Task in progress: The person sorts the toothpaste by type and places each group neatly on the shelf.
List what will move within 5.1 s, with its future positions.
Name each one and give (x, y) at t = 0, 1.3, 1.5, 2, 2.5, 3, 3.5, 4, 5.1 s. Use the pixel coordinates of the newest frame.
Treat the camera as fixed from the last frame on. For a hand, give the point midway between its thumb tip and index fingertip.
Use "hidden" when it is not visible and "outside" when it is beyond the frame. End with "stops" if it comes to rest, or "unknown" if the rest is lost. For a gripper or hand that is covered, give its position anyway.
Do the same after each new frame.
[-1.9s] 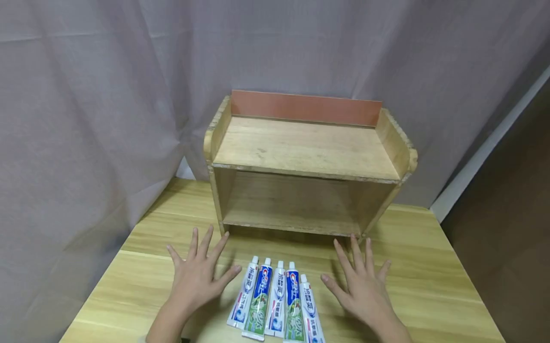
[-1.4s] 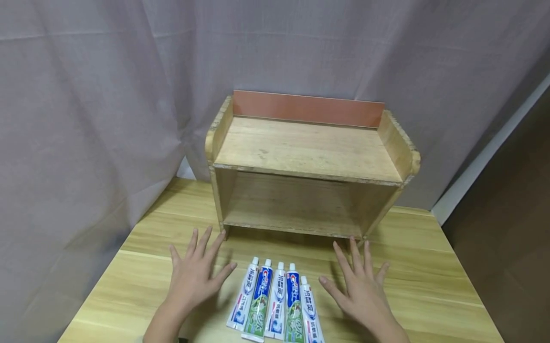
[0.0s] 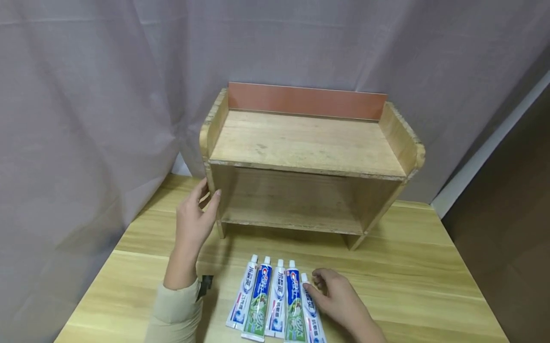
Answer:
white toothpaste tube: (312, 311) (311, 310) (312, 308) (315, 302) (319, 297) (319, 291) (319, 284) (323, 277) (331, 254)
right hand: (316, 279) (315, 300) (317, 298) (317, 287) (322, 281) (324, 276) (324, 271) (328, 264) (337, 242)

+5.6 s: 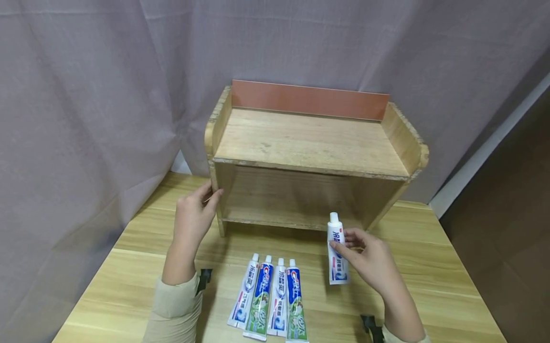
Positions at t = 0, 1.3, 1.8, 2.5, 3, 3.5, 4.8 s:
white toothpaste tube: (337, 249) (342, 236) (349, 228) (356, 218) (359, 208) (363, 198) (368, 169)
right hand: (342, 238) (348, 227) (355, 219) (362, 209) (365, 200) (369, 190) (377, 160)

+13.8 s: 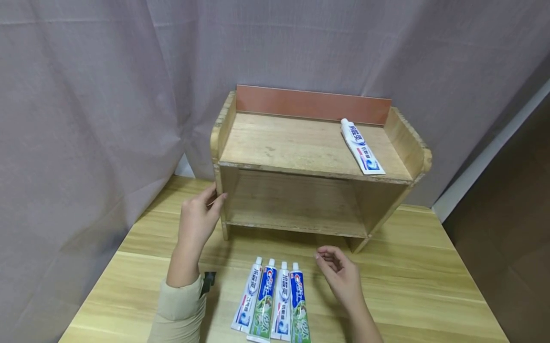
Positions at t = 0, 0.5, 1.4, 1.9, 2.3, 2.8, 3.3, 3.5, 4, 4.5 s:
right hand: (326, 252) (317, 265) (311, 277) (308, 283) (307, 287) (306, 291) stops

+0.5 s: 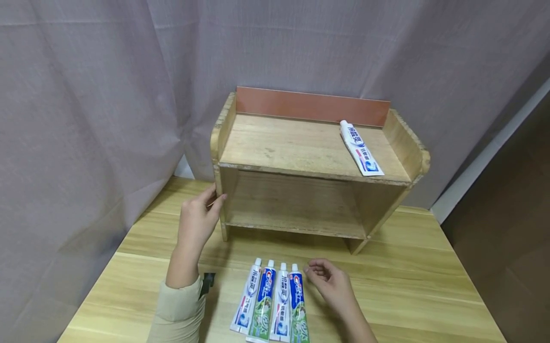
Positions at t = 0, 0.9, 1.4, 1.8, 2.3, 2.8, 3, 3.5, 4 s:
right hand: (316, 266) (311, 278) (307, 284) (306, 288) (305, 292) stops

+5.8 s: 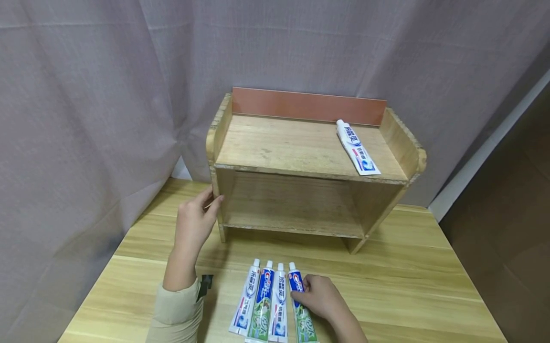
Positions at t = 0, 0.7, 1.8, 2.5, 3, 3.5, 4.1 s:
blue and green toothpaste tube: (301, 305) (303, 302) (305, 300) (305, 299) (305, 298) stops
right hand: (305, 292) (308, 290) (309, 287) (309, 286) (310, 285) (311, 283) (312, 281)

